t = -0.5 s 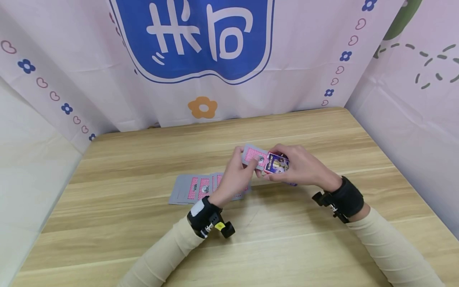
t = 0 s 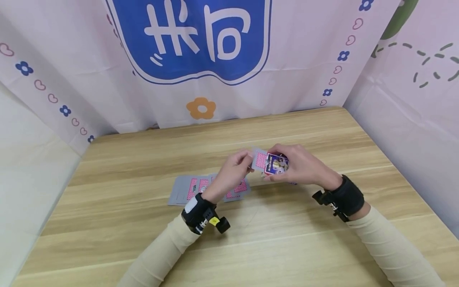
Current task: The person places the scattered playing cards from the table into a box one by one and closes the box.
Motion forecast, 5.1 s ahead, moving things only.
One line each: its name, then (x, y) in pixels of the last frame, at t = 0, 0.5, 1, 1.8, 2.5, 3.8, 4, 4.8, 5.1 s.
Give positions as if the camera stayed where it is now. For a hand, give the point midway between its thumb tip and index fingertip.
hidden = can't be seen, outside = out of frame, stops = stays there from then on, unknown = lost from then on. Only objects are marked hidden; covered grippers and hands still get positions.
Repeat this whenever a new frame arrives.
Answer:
pink-backed playing card: (242, 187) (242, 187) (242, 187) (242, 187) (237, 181) (249, 160) (254, 163) (262, 162) (263, 164)
left hand: (248, 158) (250, 166) (251, 170) (242, 165) (228, 178) (244, 154) (249, 156) (249, 159) (251, 164)

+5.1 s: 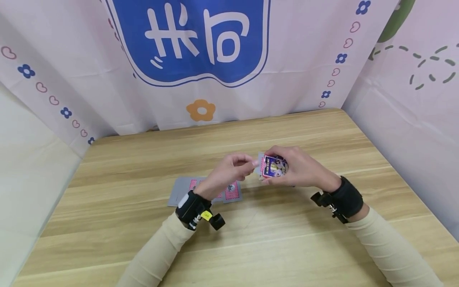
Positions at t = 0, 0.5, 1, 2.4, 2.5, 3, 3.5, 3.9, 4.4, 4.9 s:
pink-backed playing card: (232, 191) (232, 191) (232, 191) (241, 175) (241, 170) (243, 165) (249, 163) (252, 166) (258, 162) (263, 165)
left hand: (250, 165) (254, 169) (252, 169) (236, 173) (240, 167) (241, 159) (243, 156) (249, 159) (246, 159) (250, 164)

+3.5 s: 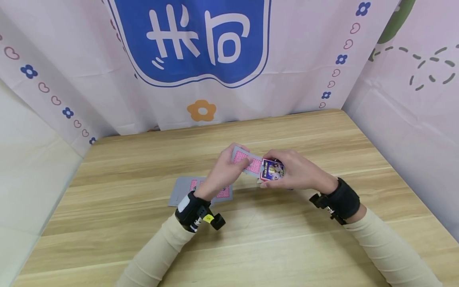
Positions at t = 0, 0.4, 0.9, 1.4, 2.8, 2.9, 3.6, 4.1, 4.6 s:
pink-backed playing card: (249, 163) (252, 166) (258, 162) (263, 164) hidden hidden hidden hidden hidden
pink-backed playing card: (224, 192) (224, 192) (224, 192) (224, 192) (224, 192) (224, 192) (228, 179) (228, 175) (245, 168)
left hand: (244, 156) (250, 159) (246, 159) (250, 164) (222, 182) (221, 183) (221, 178) (224, 170) (240, 163)

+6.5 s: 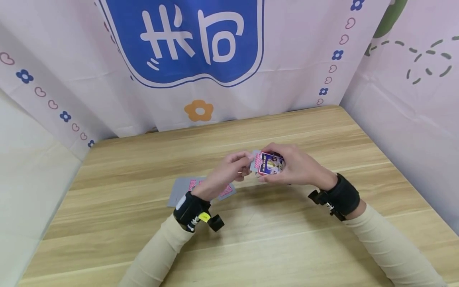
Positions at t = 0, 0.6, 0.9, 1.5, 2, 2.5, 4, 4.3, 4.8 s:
pink-backed playing card: (226, 191) (226, 191) (226, 191) (226, 191) (224, 181) (234, 161) (246, 161) (249, 163) (254, 164)
left hand: (247, 162) (246, 172) (246, 172) (218, 179) (217, 182) (234, 156) (247, 157) (249, 158) (247, 167)

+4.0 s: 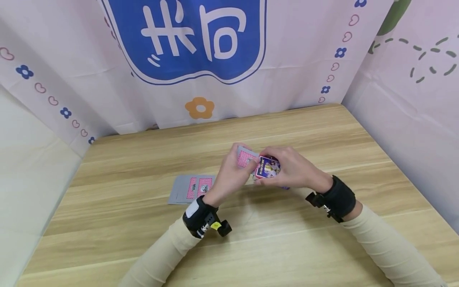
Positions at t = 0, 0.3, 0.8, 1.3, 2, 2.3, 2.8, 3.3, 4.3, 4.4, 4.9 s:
pink-backed playing card: (248, 159) (251, 162) (256, 163) (258, 162) (255, 168) (254, 168) hidden hidden hidden hidden hidden
pink-backed playing card: (204, 187) (204, 187) (204, 187) (204, 187) (204, 187) (204, 187) (204, 187) (207, 188) (236, 168) (236, 168) (244, 163)
left hand: (248, 155) (250, 156) (248, 165) (244, 169) (243, 174) (241, 174) (213, 176) (204, 182) (233, 160) (233, 159) (244, 158)

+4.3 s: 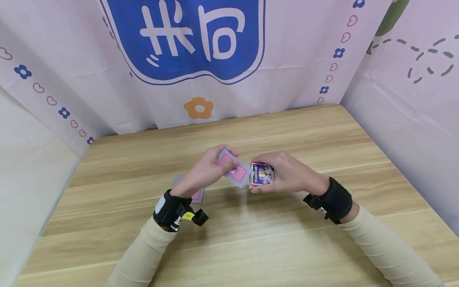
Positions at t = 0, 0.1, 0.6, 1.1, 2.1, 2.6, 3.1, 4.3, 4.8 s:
pink-backed playing card: (234, 167) (235, 167) (243, 163) (252, 163) (252, 168) (251, 169) hidden hidden hidden
pink-backed playing card: (196, 195) (196, 195) (196, 195) (196, 195) (196, 195) (196, 195) (196, 195) (225, 167) (232, 164)
left hand: (232, 160) (232, 159) (243, 158) (238, 158) (242, 171) (242, 171) (207, 176) (224, 159) (229, 155)

